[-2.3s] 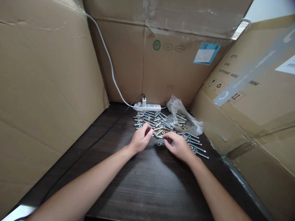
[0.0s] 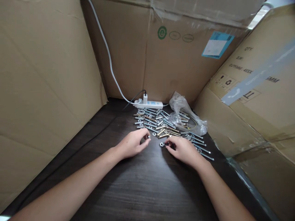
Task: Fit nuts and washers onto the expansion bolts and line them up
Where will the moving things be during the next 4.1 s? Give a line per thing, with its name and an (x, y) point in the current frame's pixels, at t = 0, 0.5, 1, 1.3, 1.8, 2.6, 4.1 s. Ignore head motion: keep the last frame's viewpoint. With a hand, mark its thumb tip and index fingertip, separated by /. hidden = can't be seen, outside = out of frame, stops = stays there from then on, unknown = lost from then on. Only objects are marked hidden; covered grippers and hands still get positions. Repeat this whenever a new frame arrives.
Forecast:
silver expansion bolt: (147, 138) (149, 140) (151, 143) (151, 144) (150, 143) (153, 145) (153, 145)
small metal washer: (165, 144) (166, 142) (154, 143) (154, 143) (153, 142) (155, 146) hidden
left hand: (149, 140)/(150, 141) (152, 143)/(152, 143) (155, 147)/(156, 146) (155, 148)/(156, 145) (153, 146)/(153, 145) (155, 150)/(155, 150) (157, 150)/(156, 149)
right hand: (168, 147)/(165, 145) (168, 144)/(166, 144) (160, 148)/(154, 145) (159, 148)/(154, 143) (162, 147)/(160, 143) (164, 145)/(161, 140) (161, 150)/(157, 146)

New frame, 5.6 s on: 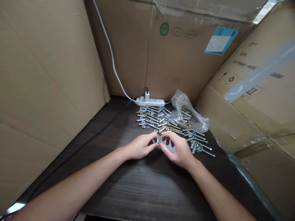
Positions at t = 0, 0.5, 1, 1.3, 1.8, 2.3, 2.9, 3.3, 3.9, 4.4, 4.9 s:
silver expansion bolt: (156, 142) (156, 141) (156, 139) (156, 139) (156, 141) (157, 131) (156, 130) (156, 130) (156, 131) stops
silver hex nut: (158, 141) (159, 140) (159, 139) (158, 139) (159, 140) (163, 127) (163, 128) (163, 128) (163, 129) (163, 131) hidden
left hand: (159, 145)/(159, 145) (159, 145)/(158, 145) (159, 143)/(156, 144) (158, 143)/(157, 143) (155, 146)/(155, 145) (155, 133)/(155, 141) (152, 130)/(148, 139) stops
right hand: (161, 145)/(161, 140) (161, 143)/(161, 140) (159, 143)/(162, 142) (160, 143)/(158, 139) (156, 142)/(159, 142) (160, 129)/(162, 136) (165, 131)/(162, 129) (165, 130)/(160, 125) (167, 131)/(163, 127) (163, 128)/(162, 134) (163, 131)/(165, 140)

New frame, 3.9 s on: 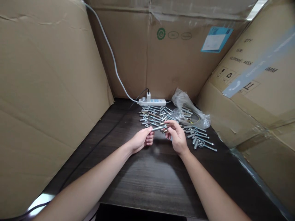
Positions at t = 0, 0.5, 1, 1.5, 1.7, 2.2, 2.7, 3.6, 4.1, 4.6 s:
right hand: (168, 127)/(164, 124) (165, 126)/(165, 131) (165, 128)/(167, 136) (167, 126)/(170, 136) stops

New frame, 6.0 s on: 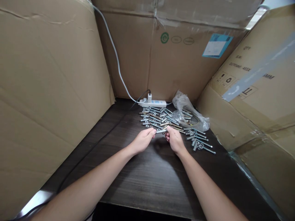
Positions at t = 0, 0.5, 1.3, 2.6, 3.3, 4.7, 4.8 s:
silver expansion bolt: (160, 131) (161, 131) (161, 130) (159, 128) (190, 119) (187, 117) (187, 117)
left hand: (156, 130)/(154, 138) (156, 130)/(155, 137) (157, 131)/(156, 134) (159, 135)/(156, 139) (156, 136)/(156, 141) (143, 127)/(143, 126) (143, 128)/(143, 127)
right hand: (167, 126)/(169, 135) (168, 126)/(170, 135) (168, 126)/(169, 136) (163, 128)/(162, 133) (190, 120)/(189, 118) (155, 129)/(156, 131) (154, 131)/(156, 132)

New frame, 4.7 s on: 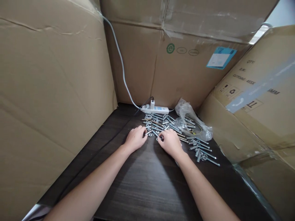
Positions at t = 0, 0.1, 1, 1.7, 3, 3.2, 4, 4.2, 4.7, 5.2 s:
silver expansion bolt: (157, 135) (156, 136) (159, 139) (159, 139) (165, 138) (163, 137) stops
flat metal washer: hidden hidden (154, 143) (154, 143) (154, 143) (154, 143) (154, 143) (156, 135) (158, 136) hidden
left hand: (146, 135)/(147, 134) (146, 136)/(147, 134) (151, 135)/(155, 134) (153, 134)/(154, 130) (155, 145)/(159, 139) (156, 146)/(158, 142) (155, 143)/(154, 143) (156, 138)/(156, 140) (156, 137)/(157, 138) (151, 139)/(151, 141)
right hand: (159, 138)/(160, 139) (158, 139)/(159, 141) (165, 144)/(164, 145) (162, 145)/(162, 145) (165, 142)/(163, 138) (164, 142)/(162, 139) stops

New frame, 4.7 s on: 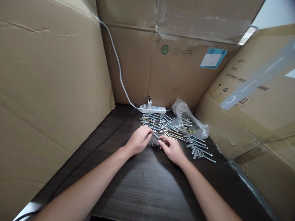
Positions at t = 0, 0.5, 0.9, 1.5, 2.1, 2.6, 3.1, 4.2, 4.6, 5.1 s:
metal spring washer: (153, 144) (153, 144) (153, 144) (153, 144) (153, 144) (153, 133) (155, 137) (157, 139) (157, 139) hidden
left hand: (152, 134)/(153, 136) (147, 137)/(147, 140) (149, 138)/(149, 141) (151, 144)/(152, 142) (155, 145)/(154, 145) (153, 133)/(153, 136) (153, 135)/(154, 136) (152, 133)/(152, 136) (152, 134)/(152, 135) (147, 142)/(149, 140)

